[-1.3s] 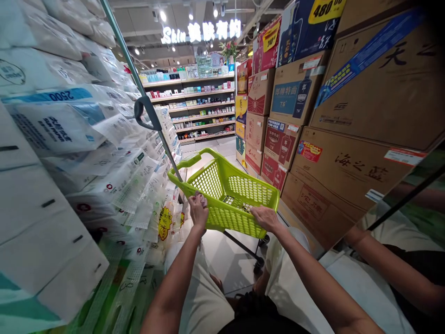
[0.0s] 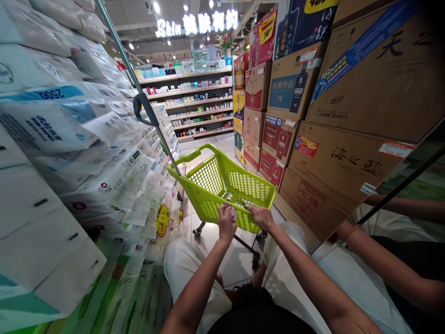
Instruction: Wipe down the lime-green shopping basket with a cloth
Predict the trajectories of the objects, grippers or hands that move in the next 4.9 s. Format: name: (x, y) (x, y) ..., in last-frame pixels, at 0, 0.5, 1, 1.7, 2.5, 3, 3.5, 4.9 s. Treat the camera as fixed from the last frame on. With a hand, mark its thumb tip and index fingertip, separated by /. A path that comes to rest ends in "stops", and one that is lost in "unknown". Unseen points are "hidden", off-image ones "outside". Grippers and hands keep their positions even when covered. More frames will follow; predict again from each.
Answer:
small grayish-pink cloth: (230, 213) (244, 220) (255, 227) (222, 209) (190, 192) (189, 202) (186, 197) (195, 198)
left hand: (231, 217)/(233, 207) (244, 225)/(246, 214) (254, 233)/(257, 221) (223, 213)/(222, 204) (193, 197)/(190, 188) (193, 205)/(190, 198) (190, 202)/(188, 194) (200, 203)/(197, 196)
right hand: (250, 207)/(250, 215) (252, 206)/(248, 215) (256, 200)/(247, 213) (248, 208)/(249, 217) (239, 199)/(242, 207) (239, 201)/(245, 208) (239, 200)/(247, 207) (249, 194)/(254, 201)

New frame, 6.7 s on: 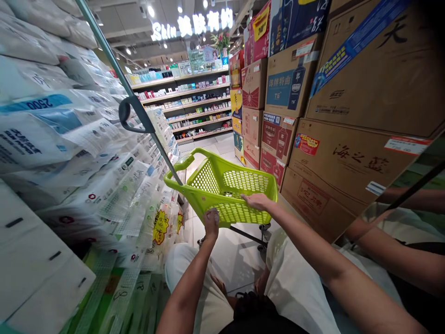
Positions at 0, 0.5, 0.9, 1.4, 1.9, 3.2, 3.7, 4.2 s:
small grayish-pink cloth: (213, 215) (208, 202) (212, 206) (217, 212) (224, 214) (249, 227) (252, 230) hidden
left hand: (216, 215)/(214, 211) (212, 202)/(207, 200) unknown
right hand: (240, 196)/(244, 204) (242, 198)/(245, 207) (239, 200)/(242, 211) (244, 194)/(239, 205) (252, 189)/(242, 198) (257, 189)/(243, 197) stops

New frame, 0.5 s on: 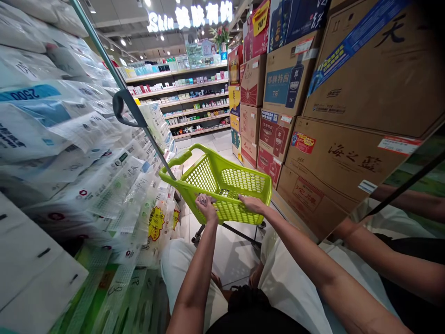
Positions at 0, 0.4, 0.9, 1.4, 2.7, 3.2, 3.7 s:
small grayish-pink cloth: (204, 199) (209, 204) (214, 209) (221, 212) (245, 224) (248, 227) hidden
right hand: (238, 196)/(241, 205) (235, 197)/(238, 208) (241, 191)/(235, 203) (248, 187)/(239, 195) (254, 186)/(240, 194) stops

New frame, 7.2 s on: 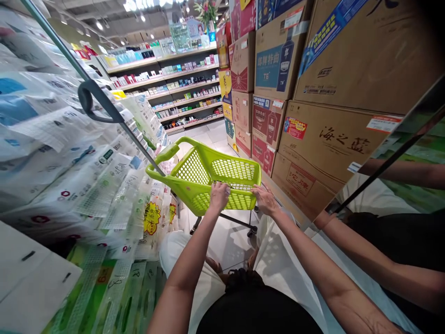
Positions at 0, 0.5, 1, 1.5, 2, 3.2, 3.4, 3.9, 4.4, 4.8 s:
lime-green wheeled shopping basket: (209, 179) (209, 180) (209, 180) (207, 180) (209, 184) (215, 199) (215, 202) stops
small grayish-pink cloth: (222, 186) (211, 188) (179, 184) (171, 181) (166, 184) (166, 172) (169, 173) (169, 173) (180, 164) (183, 167)
left hand: (222, 195)/(229, 188) (205, 193)/(212, 186) (178, 190)/(185, 181) (172, 190)/(178, 180) (165, 189)/(169, 178) (167, 176)/(169, 170) (167, 175)/(170, 169) (169, 180)/(174, 172) (177, 167)/(182, 160) (181, 171)/(184, 164)
right hand: (254, 192)/(246, 193) (243, 195)/(241, 196) (224, 193)/(227, 197) (222, 196)/(226, 201) (217, 202)/(222, 208) (183, 209)/(179, 195) (185, 207)/(179, 187) (186, 213)/(180, 191) (198, 178)/(192, 168) (221, 147)/(222, 145)

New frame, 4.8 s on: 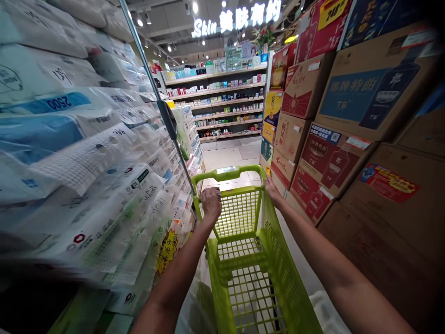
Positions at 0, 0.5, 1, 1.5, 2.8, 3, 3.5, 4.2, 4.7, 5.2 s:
lime-green wheeled shopping basket: (245, 252) (243, 253) (240, 252) (242, 254) (242, 251) (242, 252) (238, 251) (240, 247) (238, 246) (236, 250)
small grayish-pink cloth: (216, 194) (234, 191) (251, 190) (250, 191) (234, 179) (219, 180) (200, 182) (227, 181) (234, 166) (229, 174)
left hand: (214, 199)/(218, 190) (237, 197)/(243, 190) (249, 195)/(255, 190) (249, 197)/(255, 194) (238, 188)/(232, 178) (225, 184)/(218, 178) (206, 187)/(197, 179) (233, 188)/(227, 180) (239, 181)/(245, 178) (234, 186)/(238, 188)
right hand: (266, 179)/(266, 174) (255, 168)/(253, 163) (246, 165)/(244, 169) (248, 167)/(246, 168) (251, 167)/(248, 169) (251, 166)/(248, 169) (247, 166)/(244, 170) (251, 163)/(245, 168) (252, 161)/(243, 167) (246, 163)/(240, 168)

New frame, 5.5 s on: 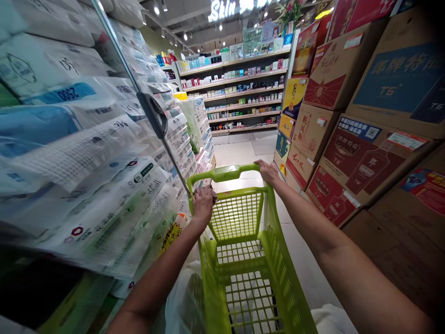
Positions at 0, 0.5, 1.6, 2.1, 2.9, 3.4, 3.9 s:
small grayish-pink cloth: (208, 192) (237, 202) (216, 203) (228, 202) (248, 200) (266, 199) (265, 197)
left hand: (209, 199)/(214, 193) (239, 206)/(243, 199) (217, 197)/(215, 198) unknown
right hand: (260, 161)/(253, 165) (268, 161)/(260, 165) stops

